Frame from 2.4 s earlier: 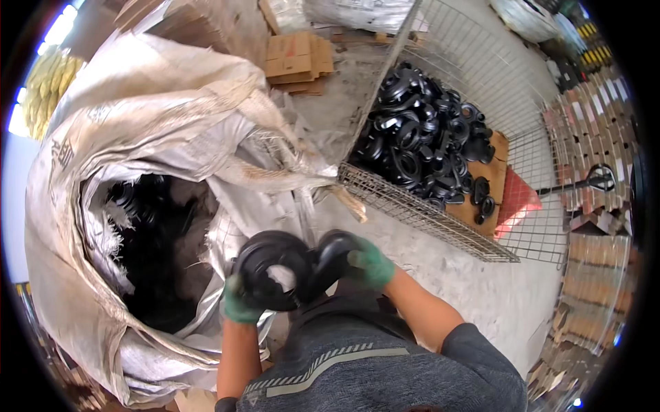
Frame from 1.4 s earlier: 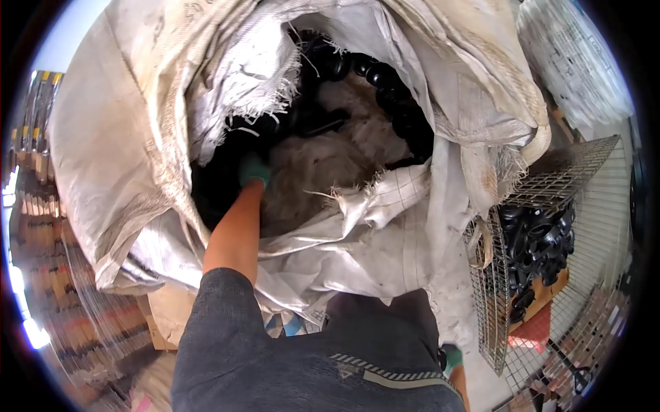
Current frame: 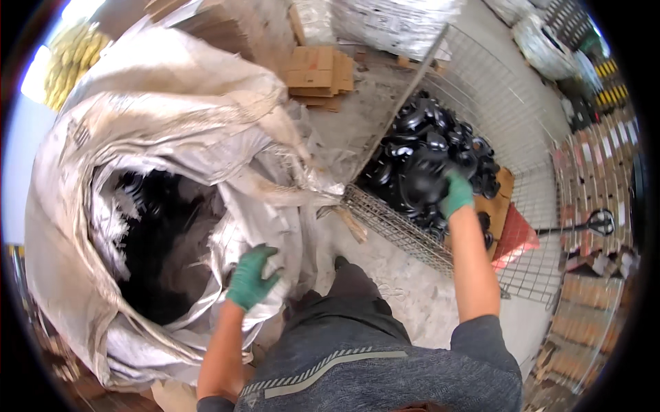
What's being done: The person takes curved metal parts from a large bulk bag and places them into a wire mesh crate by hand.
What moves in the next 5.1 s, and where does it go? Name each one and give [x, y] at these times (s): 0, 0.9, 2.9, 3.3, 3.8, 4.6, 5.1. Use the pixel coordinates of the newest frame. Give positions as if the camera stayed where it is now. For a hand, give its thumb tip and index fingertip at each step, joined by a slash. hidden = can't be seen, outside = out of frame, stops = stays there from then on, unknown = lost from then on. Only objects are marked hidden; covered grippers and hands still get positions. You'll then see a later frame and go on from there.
black curved metal housing: hidden hidden hidden hidden [169, 218] [397, 220] [434, 108]
left hand: [284, 272]/[279, 251] [175, 227]/[156, 225] [151, 198]/[140, 195] [143, 183]/[132, 182] [157, 225]/[142, 217] [249, 258]/[246, 238] [186, 234]/[180, 229]
right hand: [445, 171]/[443, 166] [452, 343]/[458, 333] [411, 287]/[410, 280] [413, 345]/[415, 338] [390, 308]/[389, 301] [423, 215]/[417, 214] [404, 209]/[403, 202]

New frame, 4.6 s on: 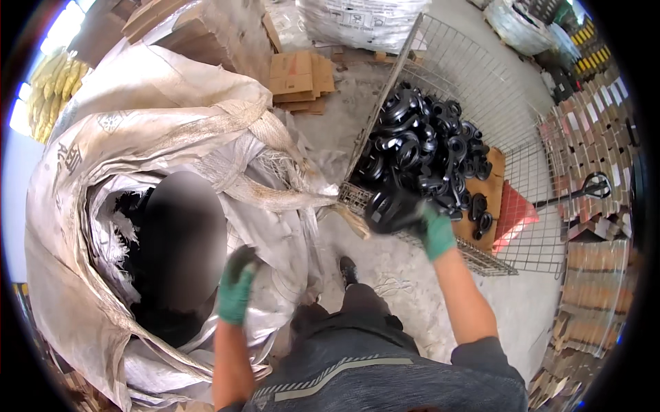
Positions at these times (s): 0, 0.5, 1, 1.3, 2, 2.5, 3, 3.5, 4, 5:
black curved metal housing: [395, 211] [415, 97] hidden hidden hidden hidden hidden hidden hidden hidden
black curved metal housing: hidden hidden hidden [169, 231] [343, 255] [412, 124] hidden hidden hidden hidden
black curved metal housing: hidden hidden hidden hidden [169, 256] [169, 256] [169, 256] [252, 314] [408, 164] hidden
left hand: [253, 268]/[247, 250] [186, 255]/[180, 250] [179, 235]/[173, 224] [184, 248]/[175, 240] [285, 255]/[289, 247] [201, 278]/[196, 272] [214, 248]/[203, 242] [184, 303]/[221, 294] [204, 284]/[206, 278] [204, 264]/[203, 253]
right hand: [420, 202]/[414, 202] [400, 200]/[397, 194] [420, 314]/[419, 308] [390, 276]/[389, 267] [383, 246]/[379, 236] [408, 161]/[403, 154] [415, 288]/[412, 281] [299, 308]/[282, 268] [433, 166]/[428, 164] [420, 316]/[419, 311]

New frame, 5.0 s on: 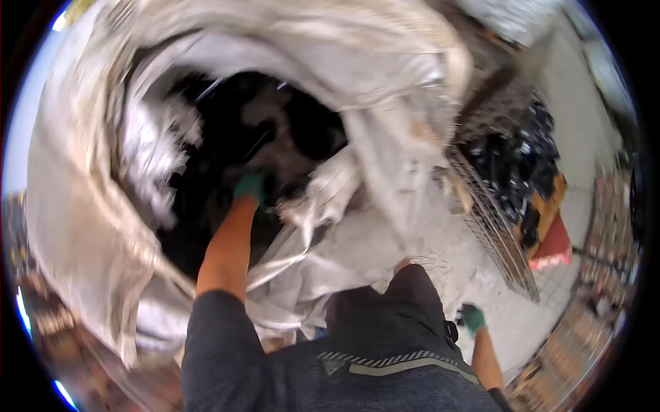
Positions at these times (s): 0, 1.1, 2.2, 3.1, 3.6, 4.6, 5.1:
black curved metal housing: hidden hidden [244, 230] [510, 195] hidden hidden hidden
black curved metal housing: hidden hidden hidden hidden [260, 224] [325, 250] [492, 206]
left hand: [264, 188]/[264, 175] [389, 230]/[386, 209] [229, 221]/[230, 217] [380, 244]/[379, 233] [252, 221]/[250, 215] [293, 243]/[278, 222] [348, 237]/[343, 218]
right hand: [461, 309]/[461, 303] [520, 223]/[517, 213] [454, 265]/[453, 256] [528, 203]/[523, 199] [495, 191]/[489, 184] [408, 280]/[404, 231] [507, 222]/[504, 213]

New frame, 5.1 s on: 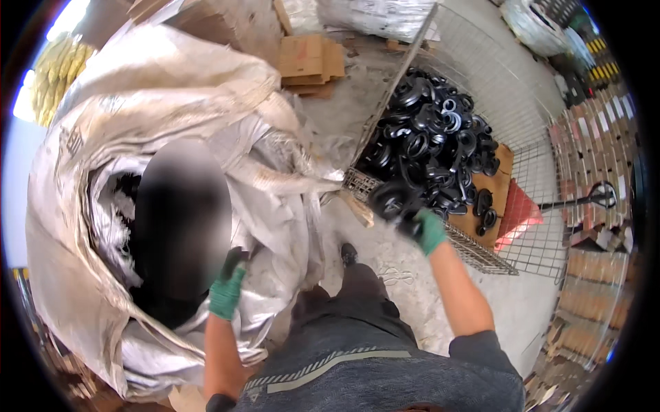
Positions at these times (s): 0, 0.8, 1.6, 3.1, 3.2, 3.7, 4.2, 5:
black curved metal housing: hidden hidden hidden [162, 230] [163, 239] [303, 268] [413, 162] hidden
left hand: [244, 264]/[242, 252] [226, 262]/[216, 259] [216, 284]/[191, 243] [173, 245]/[157, 237] [168, 252]/[154, 244] [273, 291]/[274, 252] [191, 261]/[191, 253] [178, 239]/[179, 235]
right hand: [416, 215]/[411, 209] [427, 295]/[430, 285] [288, 289]/[283, 250] [427, 316]/[430, 302] [413, 287]/[414, 276] [351, 251]/[337, 241] [446, 154]/[441, 152] [393, 286]/[394, 276]

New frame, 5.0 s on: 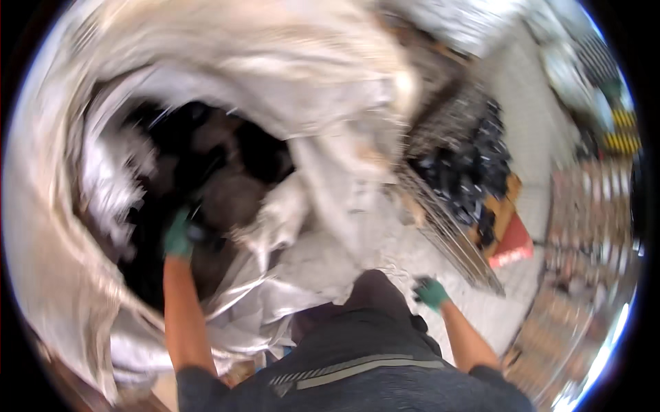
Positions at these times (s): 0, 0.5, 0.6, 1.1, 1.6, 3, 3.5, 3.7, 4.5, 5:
black curved metal housing: [194, 225] [378, 240] [405, 235] [480, 141] hidden hidden hidden hidden hidden hidden
black curved metal housing: hidden hidden hidden hidden hidden [293, 266] [476, 170] [505, 105] hidden hidden
black curved metal housing: hidden hidden hidden hidden hidden hidden hidden hidden [269, 149] [241, 198]
left hand: [183, 206]/[183, 201] [346, 251]/[355, 227] [395, 246]/[388, 229] [276, 280]/[265, 266] [277, 287]/[243, 267] [305, 266]/[276, 239] [295, 273]/[261, 242] [293, 273]/[260, 245] [309, 252]/[273, 230] [306, 254]/[272, 230]
right hand: [415, 288]/[415, 278] [428, 263]/[395, 248] [440, 245]/[419, 244] [489, 152]/[481, 148] [285, 184]/[277, 163] [330, 308]/[318, 255] [486, 172]/[487, 168] [510, 132]/[509, 126] [256, 128]/[258, 124] [252, 181]/[266, 155]

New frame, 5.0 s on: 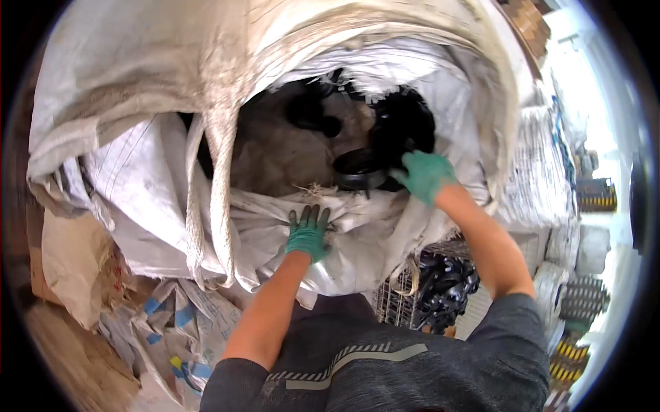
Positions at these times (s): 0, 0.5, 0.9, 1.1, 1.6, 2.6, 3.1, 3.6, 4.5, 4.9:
black curved metal housing: [367, 169] [428, 308] [496, 268] hidden hidden hidden hidden hidden hidden hidden
black curved metal housing: hidden hidden hidden hidden hidden hidden [411, 164] [384, 173] [452, 307] [504, 274]
left hand: [330, 247]/[327, 209] [313, 244]/[312, 204] [320, 246]/[315, 206] [321, 252]/[313, 206] [331, 247]/[322, 203] [315, 245]/[312, 220] [320, 247]/[310, 204] [330, 246]/[319, 206] [310, 244]/[310, 215] [308, 244]/[307, 219]
right hand: [396, 170]/[410, 166] [445, 298]/[449, 306] [473, 284]/[469, 280] [407, 269]/[394, 261] [370, 159]/[370, 157] [467, 295]/[465, 292] [413, 255]/[400, 249] [373, 161]/[373, 158] [453, 300]/[449, 294] [489, 285]/[490, 278]

